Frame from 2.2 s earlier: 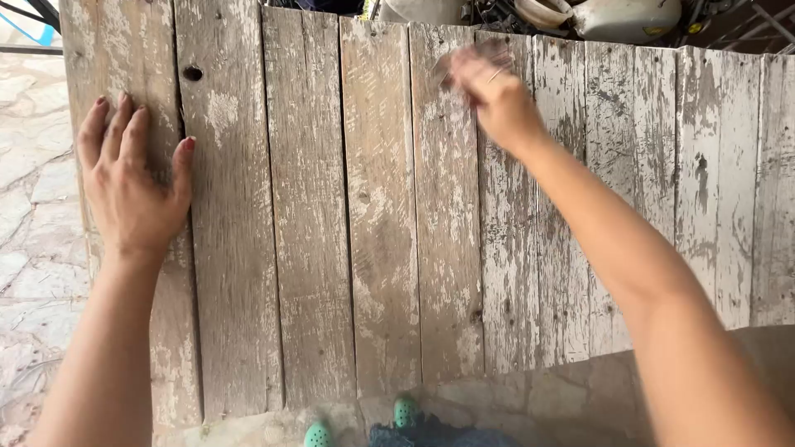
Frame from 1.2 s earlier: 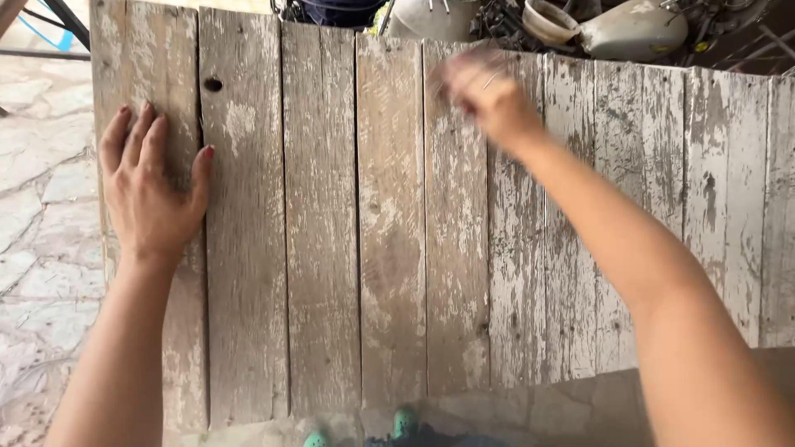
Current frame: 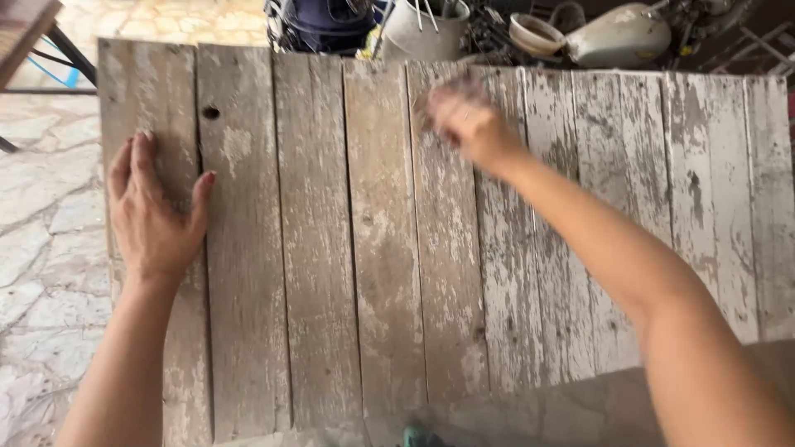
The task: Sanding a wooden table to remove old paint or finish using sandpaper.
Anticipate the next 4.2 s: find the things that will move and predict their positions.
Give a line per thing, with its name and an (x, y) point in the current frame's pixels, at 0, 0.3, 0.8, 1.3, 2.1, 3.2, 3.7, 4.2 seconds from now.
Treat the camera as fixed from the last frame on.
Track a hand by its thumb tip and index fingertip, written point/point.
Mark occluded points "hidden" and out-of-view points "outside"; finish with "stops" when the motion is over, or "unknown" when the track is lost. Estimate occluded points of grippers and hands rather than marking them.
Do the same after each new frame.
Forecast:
piece of pinkish-brown sandpaper: (452, 102) (476, 80) (484, 89) (461, 115) (473, 165) (465, 235) (482, 240) (465, 258)
right hand: (444, 111)/(450, 137) (488, 103)/(458, 75) (488, 117)/(463, 89) (452, 132)/(442, 146) (455, 197)/(446, 186) (457, 251)/(441, 250) (485, 282)/(453, 271) (450, 306)/(429, 280)

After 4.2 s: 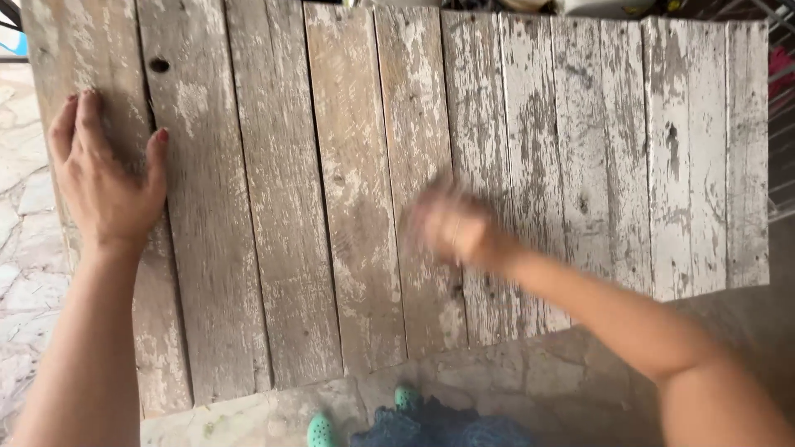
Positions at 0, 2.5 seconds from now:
piece of pinkish-brown sandpaper: (441, 211) (411, 95)
right hand: (427, 260)/(405, 235) (394, 119)/(369, 122)

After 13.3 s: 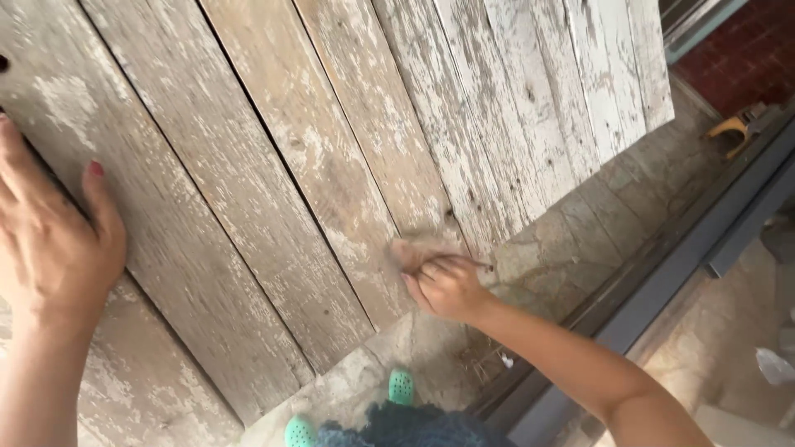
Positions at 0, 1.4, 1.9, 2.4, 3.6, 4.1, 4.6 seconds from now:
piece of pinkish-brown sandpaper: (432, 253) (427, 214) (497, 236) (472, 250) (483, 234) (460, 268) (486, 254)
right hand: (408, 274)/(415, 280) (382, 221)/(390, 245) (450, 222)/(448, 242) (430, 241)/(433, 263) (443, 217)/(442, 250) (455, 274)/(446, 283) (448, 244)/(447, 276)

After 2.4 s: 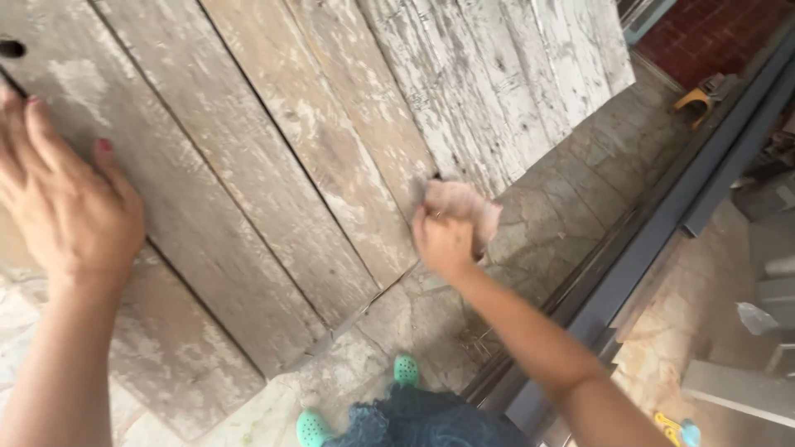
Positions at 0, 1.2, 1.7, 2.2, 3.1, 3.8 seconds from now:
piece of pinkish-brown sandpaper: (461, 210) (469, 194) (451, 228) (473, 212) hidden (401, 52)
right hand: (421, 205)/(425, 227) (431, 180)/(433, 213) (447, 234)/(440, 244) (438, 206)/(440, 237) unknown

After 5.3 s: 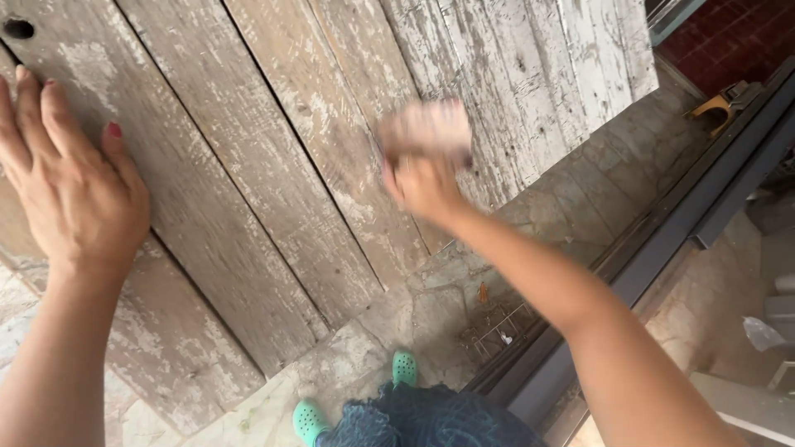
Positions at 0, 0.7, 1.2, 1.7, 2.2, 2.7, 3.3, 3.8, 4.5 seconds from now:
piece of pinkish-brown sandpaper: (426, 133) (441, 179) (398, 203) (396, 231) (463, 228) (489, 192) (494, 217) (452, 181) (449, 95)
right hand: (389, 161)/(396, 183) (402, 207)/(414, 225) (348, 221)/(360, 239) (359, 268)/(367, 283) (422, 218)/(422, 237) (444, 176)/(440, 206) (458, 202)/(452, 230) (415, 179)/(422, 209) (384, 91)/(389, 103)

